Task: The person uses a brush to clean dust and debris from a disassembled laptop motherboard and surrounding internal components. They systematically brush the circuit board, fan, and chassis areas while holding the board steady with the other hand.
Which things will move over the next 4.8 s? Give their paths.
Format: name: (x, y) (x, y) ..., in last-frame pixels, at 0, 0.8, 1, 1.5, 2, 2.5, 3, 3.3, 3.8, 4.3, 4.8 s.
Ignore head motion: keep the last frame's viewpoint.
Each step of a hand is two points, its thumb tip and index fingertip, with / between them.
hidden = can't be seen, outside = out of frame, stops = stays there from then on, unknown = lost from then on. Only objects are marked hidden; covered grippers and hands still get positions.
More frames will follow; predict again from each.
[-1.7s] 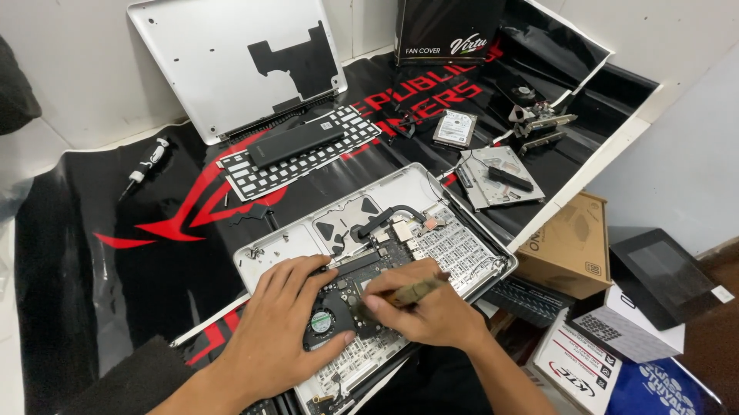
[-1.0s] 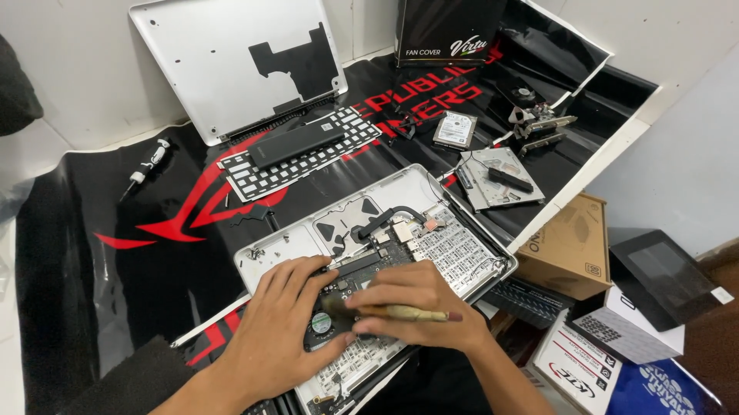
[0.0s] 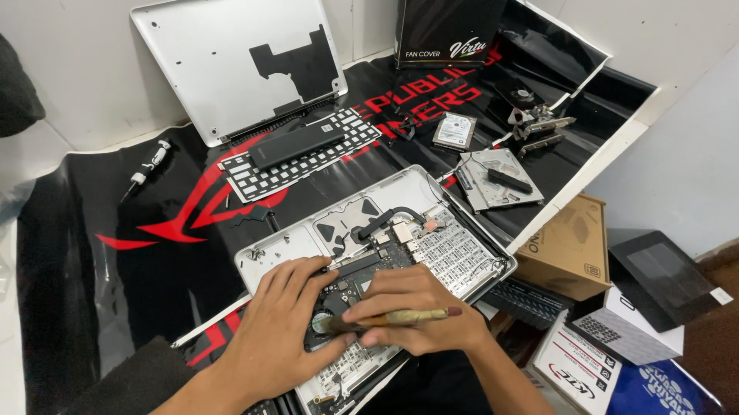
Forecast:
wooden-handled cleaning brush: (390, 319) (400, 297) (405, 294) (407, 293) (402, 292) (408, 297) (406, 293) (406, 294) (409, 290) (433, 262) (441, 261)
right hand: (360, 342)/(344, 315) (367, 305)/(357, 302) (369, 301)/(358, 294) (371, 298)/(364, 304) (371, 298)/(360, 296) (374, 303)/(365, 301) (370, 302)/(364, 303) (369, 303)/(363, 305) (372, 297)/(371, 305) (403, 261)/(396, 264) (410, 257)/(410, 266)

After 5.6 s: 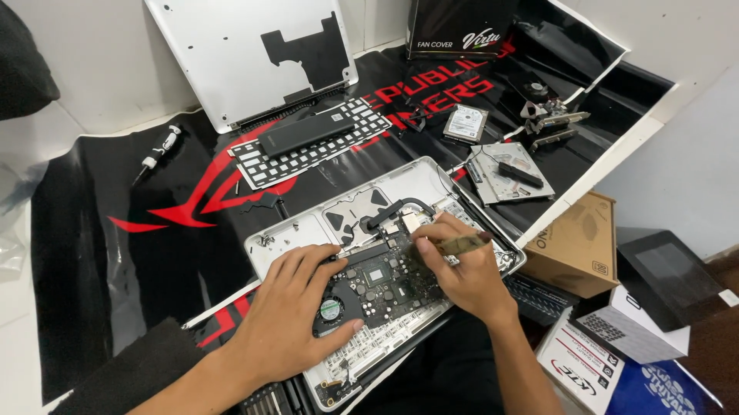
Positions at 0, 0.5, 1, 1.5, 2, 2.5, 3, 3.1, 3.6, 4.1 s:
wooden-handled cleaning brush: (449, 248) (443, 251) (453, 254) (449, 253) (456, 256) (463, 266) (342, 268) (332, 268) (417, 260) (428, 261)
black laptop motherboard with fan: (375, 284) (376, 284) (377, 285) (376, 285) (375, 285) (372, 281) (347, 290) (343, 294) (364, 286) (368, 281)
left hand: (360, 322)/(346, 264) (361, 322)/(346, 265) (360, 323)/(345, 265) (360, 322)/(345, 265) (351, 335)/(337, 254) (345, 332)/(321, 247) (344, 335)/(307, 228) (343, 335)/(308, 229) (344, 335)/(323, 248) (343, 335)/(329, 252)
right hand: (420, 243)/(413, 243) (411, 247)/(405, 238) (421, 251)/(416, 256) (418, 250)/(412, 250) (424, 251)/(418, 254) (427, 259)/(422, 273) (303, 280)/(307, 272) (299, 281)/(297, 268) (376, 268)/(370, 266) (389, 263)/(379, 265)

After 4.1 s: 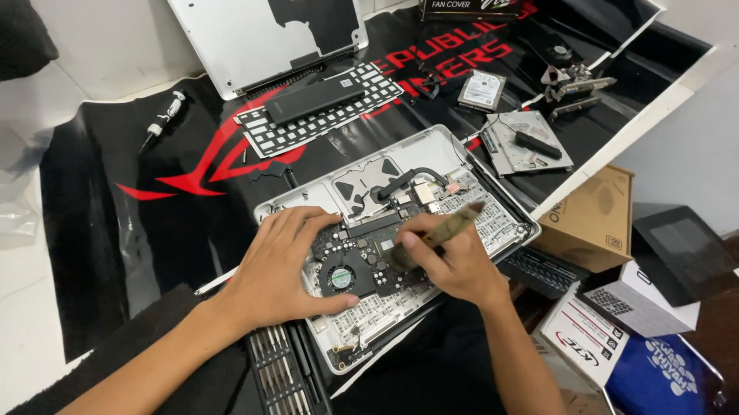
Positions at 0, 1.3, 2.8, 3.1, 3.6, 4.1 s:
wooden-handled cleaning brush: (441, 233) (431, 245) (472, 216) (470, 216) (470, 220) (410, 247)
right hand: (401, 234)/(390, 236) (386, 249)/(377, 243) (446, 217)/(445, 238) (435, 217)/(436, 231) (433, 227)/(428, 238) (370, 250)/(367, 244)

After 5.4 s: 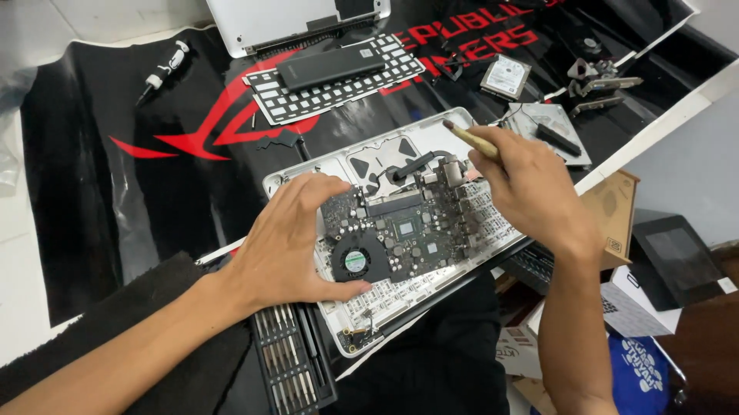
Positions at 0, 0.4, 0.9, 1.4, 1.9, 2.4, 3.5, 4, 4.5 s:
wooden-handled cleaning brush: (483, 146) (485, 163) (560, 253) (525, 300) (521, 295) (603, 307) (450, 205) (399, 225) (486, 209)
black laptop motherboard with fan: (398, 234) (407, 237) (431, 233) (415, 252) (416, 244) (412, 242) (407, 243) (398, 260) (408, 242)
left hand: (367, 286)/(346, 188) (370, 269)/(364, 196) (385, 296)/(401, 290) (397, 322)/(401, 322) (373, 330)/(399, 305) (411, 397)/(422, 318) (404, 380)/(416, 318) stops
right hand: (473, 156)/(466, 132) (473, 178)/(458, 151) (543, 259)/(529, 214) (541, 258)/(501, 261) (538, 263)/(495, 264) (566, 306)/(514, 286) (403, 216)/(396, 212) (355, 244)/(346, 230) (442, 221)/(437, 220)

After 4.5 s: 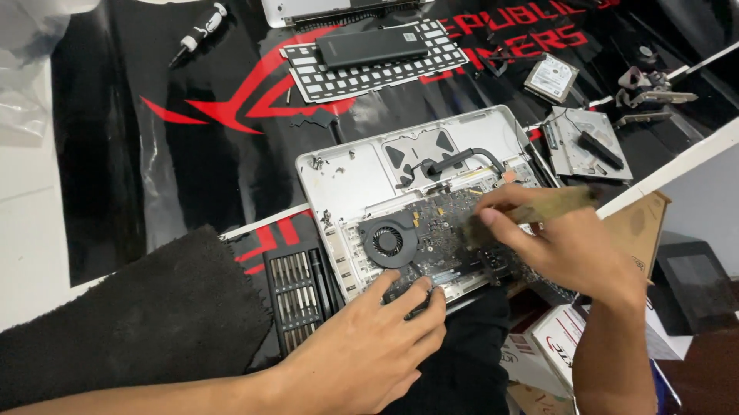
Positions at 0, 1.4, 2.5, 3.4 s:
wooden-handled cleaning brush: (531, 213) (602, 255) (505, 212) (507, 184)
right hand: (483, 221)/(475, 219) (548, 248)/(536, 253) (457, 224)/(449, 205) (466, 192)/(466, 185)

